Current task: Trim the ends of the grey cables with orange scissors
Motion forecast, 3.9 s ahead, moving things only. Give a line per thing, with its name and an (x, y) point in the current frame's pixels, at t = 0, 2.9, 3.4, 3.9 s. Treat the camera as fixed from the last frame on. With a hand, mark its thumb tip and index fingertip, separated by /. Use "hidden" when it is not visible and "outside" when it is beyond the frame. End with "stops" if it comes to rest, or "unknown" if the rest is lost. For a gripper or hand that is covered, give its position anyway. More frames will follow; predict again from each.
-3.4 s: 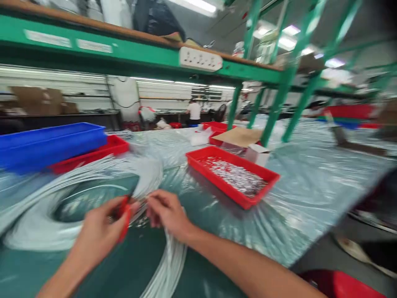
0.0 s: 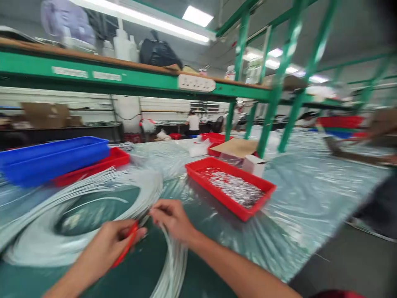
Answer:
grey cable: (168, 240) (162, 229) (163, 235) (164, 241)

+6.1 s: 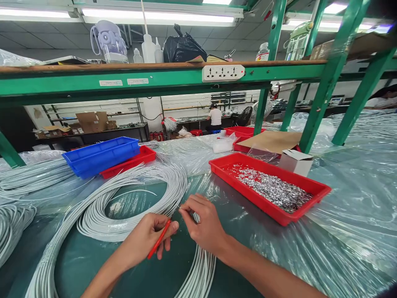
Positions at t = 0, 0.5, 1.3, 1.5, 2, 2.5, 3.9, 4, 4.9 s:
orange scissors: (163, 234) (164, 232) (161, 221) (160, 221) (160, 220) (160, 219) (159, 221) (160, 221) (167, 226)
grey cable: (197, 220) (202, 240) (195, 222) (193, 225) (193, 223) (192, 221) (193, 219) (193, 221) (199, 231)
left hand: (182, 225)/(169, 243) (180, 224)/(167, 237) (180, 213)/(169, 226) (179, 212)/(172, 222) (181, 214)/(174, 218) (178, 216)/(172, 219) (176, 217)/(172, 216) (175, 218)/(171, 219) (176, 221)/(164, 230)
right hand: (184, 208)/(187, 219) (178, 207)/(181, 217) (181, 211)/(185, 223) (181, 213)/(181, 224) (179, 212)/(182, 224) (176, 214)/(177, 224) (176, 213)/(176, 223) (176, 215)/(177, 225) (182, 200)/(180, 209)

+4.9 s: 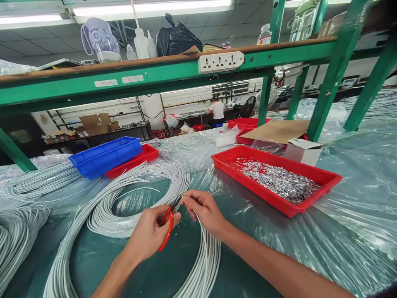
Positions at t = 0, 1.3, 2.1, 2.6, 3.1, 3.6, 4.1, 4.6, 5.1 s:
orange scissors: (169, 222) hidden (169, 228) (161, 219) stops
grey cable: (201, 225) (205, 225) (200, 212) (197, 222) (195, 220) (194, 217) (198, 237) (198, 237) (198, 241)
right hand: (183, 196)/(182, 205) (184, 209)/(192, 212) (189, 196)/(186, 207) (182, 207)/(179, 217) (179, 208)/(179, 217) (177, 208)/(180, 224) (174, 207)/(178, 224) (173, 208)/(176, 223) (172, 208)/(176, 218)

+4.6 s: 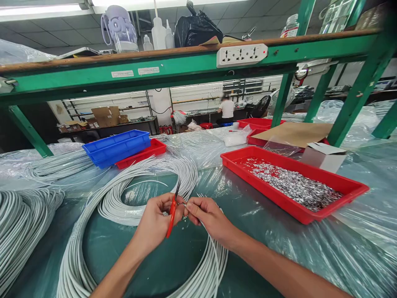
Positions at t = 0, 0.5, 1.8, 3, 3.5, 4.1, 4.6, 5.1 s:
orange scissors: (173, 210) (172, 210) (171, 207) (169, 205) (167, 203) (171, 203) (171, 204) (173, 207)
grey cable: (208, 233) (209, 237) (210, 223) hidden (216, 208) outside hidden hidden
left hand: (188, 212)/(184, 207) (188, 207)/(181, 208) (185, 208)/(177, 213) (179, 201)/(171, 210) (178, 199)/(168, 210) (176, 199)/(170, 209) (178, 200)/(170, 210) (177, 203)/(167, 213)
right hand: (184, 201)/(187, 217) (183, 201)/(186, 212) (192, 190)/(190, 194) (208, 181)/(218, 192) (206, 192)/(213, 197) outside outside (216, 214)/(220, 216)

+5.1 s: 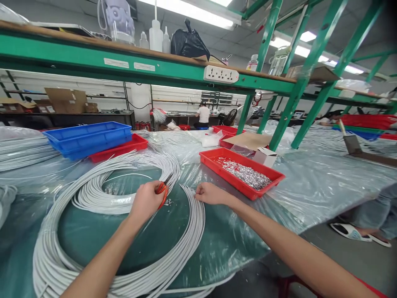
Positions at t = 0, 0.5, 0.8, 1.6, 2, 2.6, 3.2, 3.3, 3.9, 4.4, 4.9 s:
orange scissors: (163, 192) (162, 191) (161, 187) (164, 193) (164, 190) (170, 193) (169, 198) stops
grey cable: hidden (191, 199) (186, 201) (190, 198) (192, 195) (193, 197) (196, 203) (196, 203) (197, 202) (197, 200) (198, 190)
left hand: (167, 188)/(158, 197) (168, 187)/(159, 196) (172, 183)/(169, 187) (177, 189)/(174, 194) (176, 183)/(172, 191) (168, 196)/(166, 197) (177, 193)/(164, 200) (177, 194)/(164, 201) (179, 195)/(163, 202) (181, 195)/(166, 205) (182, 197)/(167, 207)
right hand: (196, 197)/(199, 198) (183, 185)/(184, 187) (170, 183)/(172, 190) (179, 192)/(179, 198) (179, 189)/(179, 198) (178, 187)/(179, 199) (182, 179)/(181, 187) (183, 178)/(181, 186) (183, 180)/(180, 188) (184, 180)/(182, 190) (183, 181)/(187, 189)

